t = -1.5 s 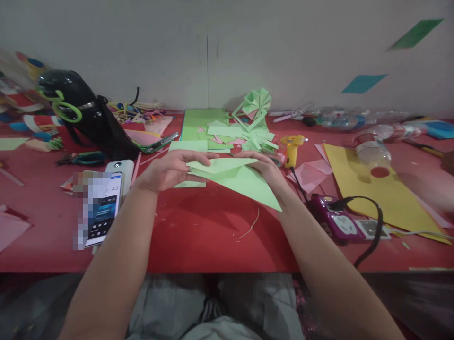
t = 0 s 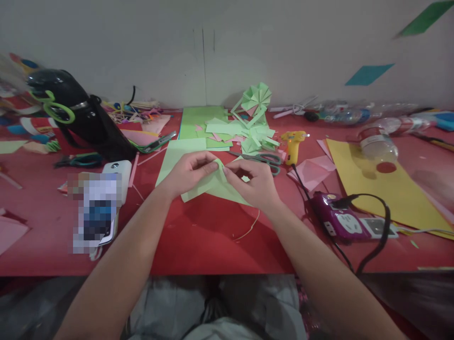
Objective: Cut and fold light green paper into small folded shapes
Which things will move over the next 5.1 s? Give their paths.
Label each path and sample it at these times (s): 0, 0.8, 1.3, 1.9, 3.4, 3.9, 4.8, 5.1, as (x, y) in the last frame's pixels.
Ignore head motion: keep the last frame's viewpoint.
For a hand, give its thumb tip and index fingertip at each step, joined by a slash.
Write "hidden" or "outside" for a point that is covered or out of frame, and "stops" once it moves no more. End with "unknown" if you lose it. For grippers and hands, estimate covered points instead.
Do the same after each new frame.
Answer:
light green folded paper triangle: (216, 186) (218, 185) (222, 187) (218, 190) (215, 178) (217, 181) (220, 172) (222, 169)
left hand: (222, 164)/(219, 169) (223, 162)/(220, 167) (224, 164)/(223, 171) (224, 167)/(220, 174) (205, 155)/(204, 159) (208, 156)/(207, 160) (213, 165)/(208, 172) (208, 160)/(196, 169)
right hand: (224, 170)/(223, 175) (225, 169)/(225, 175) (226, 168)/(229, 177) (225, 170)/(230, 181) (219, 173)/(225, 182) (221, 168)/(231, 181) (237, 160)/(241, 171) (238, 158)/(241, 169)

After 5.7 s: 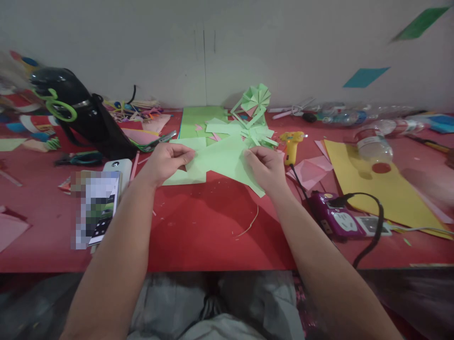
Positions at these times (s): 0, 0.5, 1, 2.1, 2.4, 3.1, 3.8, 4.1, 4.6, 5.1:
light green folded paper triangle: (226, 161) (226, 174) (226, 203) (206, 192) (217, 191) (222, 202) (225, 184) (224, 196) (210, 190) (197, 174)
left hand: (200, 154)/(195, 157) (198, 163)/(195, 164) (212, 173)/(208, 177) (189, 162)/(186, 164) (198, 162)/(195, 166) (211, 177)/(213, 178) (205, 149)/(203, 151) (216, 162)/(210, 163) (204, 151)/(200, 153) (178, 137)/(174, 140)
right hand: (245, 152)/(247, 163) (236, 156)/(237, 164) (225, 177)/(228, 183) (236, 177)/(239, 182) (229, 168)/(228, 174) (223, 180)/(226, 188) (235, 165)/(235, 172) (227, 172)/(226, 177) (229, 176)/(231, 182) (234, 172)/(234, 177)

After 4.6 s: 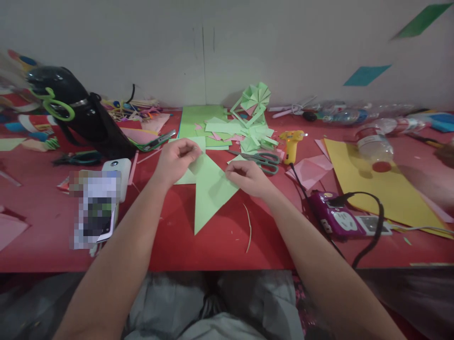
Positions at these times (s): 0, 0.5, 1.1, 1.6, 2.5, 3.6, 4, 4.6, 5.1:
light green folded paper triangle: (210, 189) (196, 173) (211, 191) (217, 186) (211, 179) (196, 177) (210, 170) (205, 182) (195, 196)
left hand: (204, 150)/(199, 152) (177, 136)/(173, 139) (205, 161)/(208, 161) (193, 161)/(194, 162) (202, 148)/(197, 147) (186, 142)/(182, 144) (198, 142)/(194, 138) (202, 171)/(216, 147) (207, 179)/(210, 170)
right hand: (229, 175)/(230, 181) (233, 171)/(234, 177) (226, 174)/(222, 177) (229, 168)/(223, 174) (228, 163)/(227, 168) (232, 174)/(235, 179) (226, 163)/(224, 156) (225, 161)/(222, 158) (231, 174)/(227, 159)

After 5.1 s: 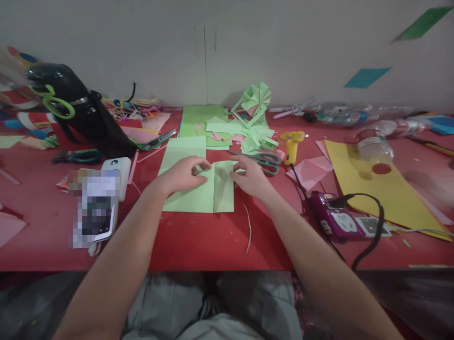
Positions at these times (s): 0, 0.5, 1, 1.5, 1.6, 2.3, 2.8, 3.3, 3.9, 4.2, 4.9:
light green folded paper triangle: (195, 196) (199, 200) (201, 200) (203, 199) (203, 199) (205, 197) (205, 197) (204, 192) (207, 187) (207, 187) (208, 180)
light green paper strip: (224, 187) (224, 189) (223, 190) (223, 186) (224, 187) (225, 186) (225, 184) (223, 179) (225, 175) (224, 175) (224, 170)
right hand: (231, 174)/(227, 159) (229, 168)/(226, 161) (231, 172)/(228, 166) (226, 169)/(232, 163) (228, 171)/(232, 163) (232, 174)/(231, 168) (232, 175)/(234, 171) stops

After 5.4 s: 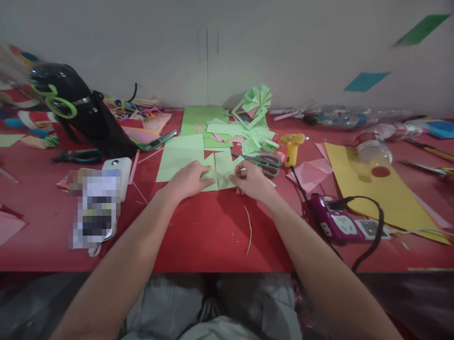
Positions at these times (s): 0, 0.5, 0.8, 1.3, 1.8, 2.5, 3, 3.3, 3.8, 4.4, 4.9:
light green folded paper triangle: (209, 179) (208, 179) (208, 179) (203, 176) (205, 170) (199, 155) (197, 144) (193, 135) stops
light green paper strip: (226, 171) (231, 169) (234, 156) (251, 140) (249, 154) stops
scissors with gray-green handles: (260, 161) (260, 161) (260, 161) (260, 161) (258, 162) (273, 160) (246, 165) (244, 173) (239, 180) (240, 179) (243, 179)
left hand: (215, 180)/(208, 181) (214, 180)/(206, 181) (211, 175)/(208, 171) (207, 177)/(196, 166) (204, 161)/(200, 163) (194, 159)/(197, 148) (190, 146)/(188, 145) (185, 140)/(182, 142) stops
right hand: (229, 176)/(237, 174) (233, 177)/(240, 173) (247, 161)/(246, 158) (255, 156)/(260, 140) (262, 163)/(256, 152) (272, 162)/(279, 166) (235, 171)/(246, 168) (237, 178)/(246, 184) (233, 187)/(242, 191) stops

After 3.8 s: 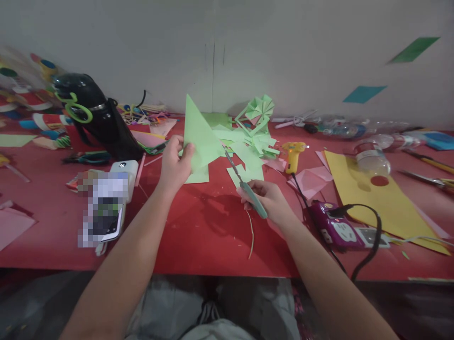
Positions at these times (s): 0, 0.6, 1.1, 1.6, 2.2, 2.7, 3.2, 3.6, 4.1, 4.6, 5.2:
light green folded paper triangle: (199, 139) (202, 141) (202, 141) (209, 145) (211, 146) (211, 147) (207, 144) (202, 139) (212, 145) (215, 148) (215, 149)
left hand: (194, 144)/(188, 148) (195, 145)/(190, 148) (195, 145)/(191, 148) (202, 149)/(199, 150) (204, 150)/(201, 151) (205, 150)/(201, 151) (199, 147)/(195, 147) (194, 144)/(190, 144) (205, 150)/(202, 150) (209, 153)/(207, 151) (209, 153)/(207, 150)

